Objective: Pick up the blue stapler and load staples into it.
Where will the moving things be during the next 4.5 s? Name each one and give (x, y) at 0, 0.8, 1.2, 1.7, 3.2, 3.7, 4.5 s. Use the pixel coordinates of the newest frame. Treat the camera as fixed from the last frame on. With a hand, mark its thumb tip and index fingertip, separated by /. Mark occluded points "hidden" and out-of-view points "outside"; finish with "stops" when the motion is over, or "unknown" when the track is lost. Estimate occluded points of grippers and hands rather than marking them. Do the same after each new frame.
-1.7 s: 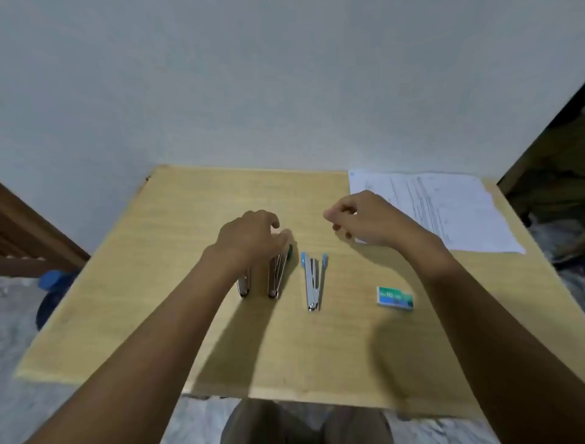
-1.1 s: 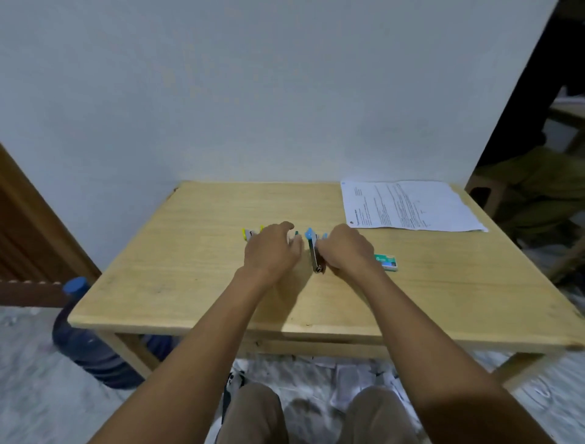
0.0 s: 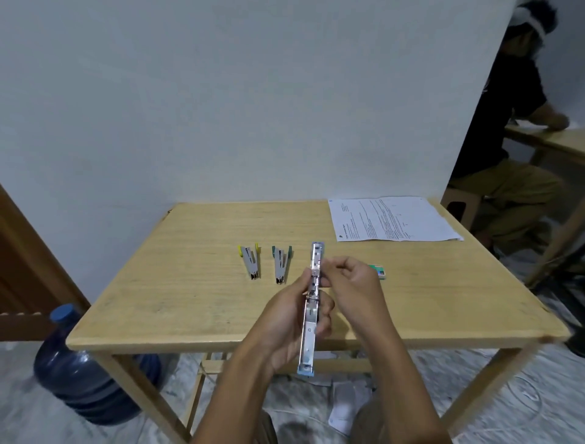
blue stapler: (312, 304) (297, 304) (279, 299) (284, 302) (298, 271) (280, 302) (304, 280)
green and blue staple box: (378, 272) (378, 272) (378, 272) (378, 272) (378, 272) (378, 272) (366, 272)
left hand: (312, 268)/(335, 284) (300, 267)/(309, 293) (278, 263)/(290, 274) (288, 264)/(308, 268) (296, 274)/(302, 274) (285, 276)/(297, 286) (299, 278)/(292, 293)
right hand: (323, 259)/(321, 264) (305, 272)/(301, 269) (292, 287)/(290, 284) (281, 263)/(279, 243) (315, 274)/(289, 266) (340, 261)/(329, 250) (373, 258)/(379, 257)

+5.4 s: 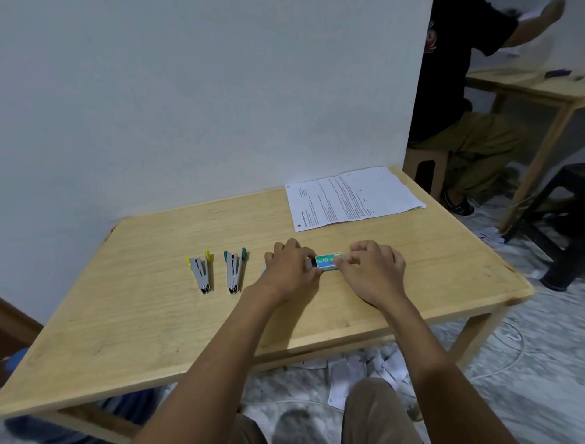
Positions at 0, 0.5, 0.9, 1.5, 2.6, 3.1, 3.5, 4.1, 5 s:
blue stapler: hidden hidden hidden hidden (262, 281) (255, 278) (249, 317) stops
green and blue staple box: (326, 262) (331, 262) (337, 260) (330, 266) (345, 256) stops
short staple strip: hidden hidden hidden hidden (308, 264) (293, 269) (267, 272) hidden hidden
left hand: (321, 265)/(315, 253) (325, 263)/(318, 255) (324, 264)/(317, 255) (326, 264)/(317, 258) (269, 280)/(256, 269) (262, 270)/(267, 282) (257, 279)/(271, 287) (255, 278)/(267, 284) (254, 279)/(271, 277)
right hand: (338, 253)/(341, 258) (333, 260)/(337, 248) (341, 255)/(341, 243) (317, 259)/(316, 260) (314, 267)/(309, 264) (299, 266)/(290, 262) (273, 277)/(261, 272) (260, 274)/(247, 273) (251, 278)/(251, 277)

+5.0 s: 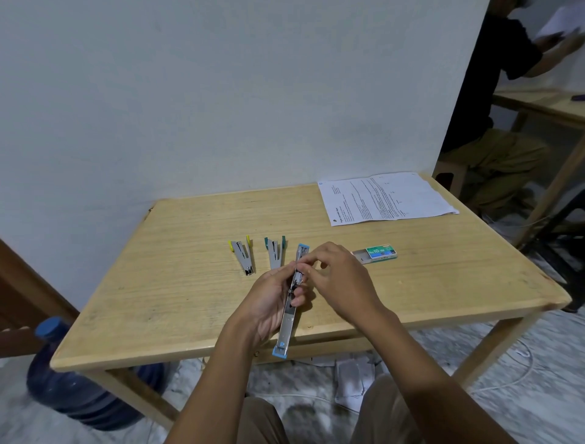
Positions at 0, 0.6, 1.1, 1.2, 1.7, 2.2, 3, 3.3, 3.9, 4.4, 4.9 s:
blue stapler: (292, 300) (291, 299) (292, 299) (291, 299) (290, 298) (290, 298) (290, 298) (289, 295) (288, 295) (291, 268) (301, 268)
right hand: (298, 263)/(297, 262) (311, 270)/(300, 263) (312, 261)/(306, 249) (310, 268)/(303, 257) (302, 277)/(301, 271) (300, 267)/(300, 265) (308, 264)/(303, 258) (285, 327)/(287, 310) (294, 354)/(288, 320) (300, 268)/(296, 260) (302, 237)/(294, 253)

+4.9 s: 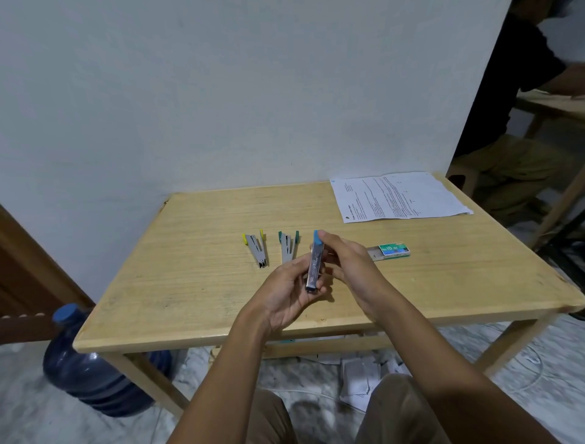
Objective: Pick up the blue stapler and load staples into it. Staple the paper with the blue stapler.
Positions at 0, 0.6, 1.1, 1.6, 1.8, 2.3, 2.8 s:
blue stapler: (315, 262) (315, 265) (349, 245) (456, 230) (461, 223) (462, 233) (459, 233)
printed paper sheet: (396, 196) (396, 196) (396, 196) (396, 196) (396, 196) (397, 195) (394, 182)
left hand: (316, 258)/(336, 256) (316, 256)/(335, 257) (322, 252)/(334, 257) (362, 201)/(334, 208) (372, 203)/(333, 208) (360, 203)/(346, 203) (344, 186)/(348, 178)
right hand: (318, 232)/(309, 247) (323, 235)/(314, 246) (354, 218)/(349, 218) (454, 197)/(438, 215) (461, 192)/(446, 208) (465, 198)/(445, 222) (454, 194)/(440, 213)

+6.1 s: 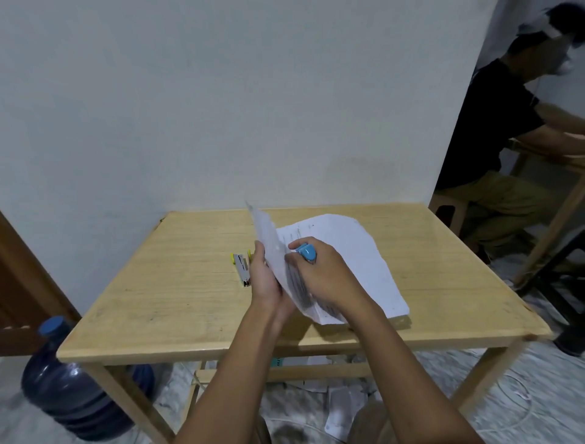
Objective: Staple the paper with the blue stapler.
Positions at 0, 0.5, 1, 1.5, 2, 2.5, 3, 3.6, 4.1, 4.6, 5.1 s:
blue stapler: (308, 255) (320, 252) (368, 242) (385, 257) (382, 266) (356, 294) (333, 299) (333, 300) (343, 295) (347, 300) (358, 293)
printed paper sheet: (329, 265) (311, 265) (321, 255) (308, 240) (328, 203) (292, 229) (294, 249) (294, 254) (301, 257) stops
right hand: (292, 250)/(288, 244) (306, 244)/(308, 239) (348, 243)/(352, 248) (359, 242)/(359, 241) (360, 241)/(364, 242) (341, 255)/(336, 273) (326, 257)/(312, 269) (330, 257)/(315, 264) (337, 255)/(318, 261) (330, 257)/(317, 269) (353, 243)/(334, 273)

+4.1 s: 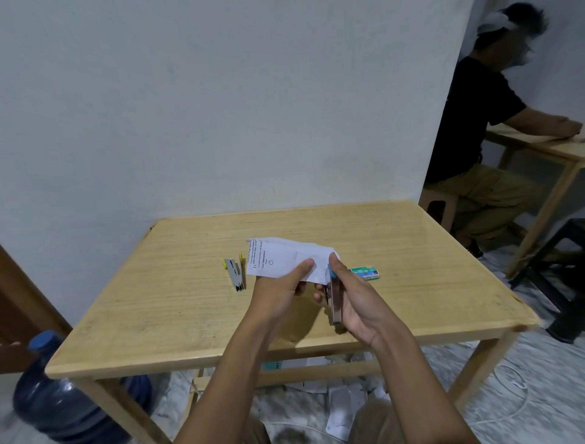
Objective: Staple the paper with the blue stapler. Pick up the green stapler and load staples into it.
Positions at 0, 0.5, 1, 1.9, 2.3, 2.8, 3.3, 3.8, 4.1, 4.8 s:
blue stapler: (335, 296) (339, 300) (349, 293) (404, 245) (402, 232) (382, 237) (306, 237) (300, 226) (297, 223) (294, 220)
green stapler: hidden hidden hidden (270, 258) (270, 258) (270, 258) (270, 258) (270, 258) (270, 258) (285, 258)
printed paper sheet: (292, 259) (292, 264) (289, 260) (342, 217) (358, 223) (363, 223) stops
left hand: (314, 260)/(309, 268) (302, 253)/(299, 252) (298, 251)/(295, 246) (322, 225)/(320, 225) (344, 227)/(335, 225) (315, 234)/(301, 221) (277, 270)/(275, 272) (279, 269)/(274, 265) (279, 265)/(274, 260) (292, 261)/(279, 243)
right hand: (327, 256)/(309, 263) (320, 258)/(308, 271) (343, 243)/(325, 274) (384, 231)/(389, 236) (389, 221)/(385, 222) (365, 231)/(368, 228) (303, 239)/(313, 240) (305, 231)/(312, 221) (297, 229)/(306, 224) (294, 246)/(287, 251)

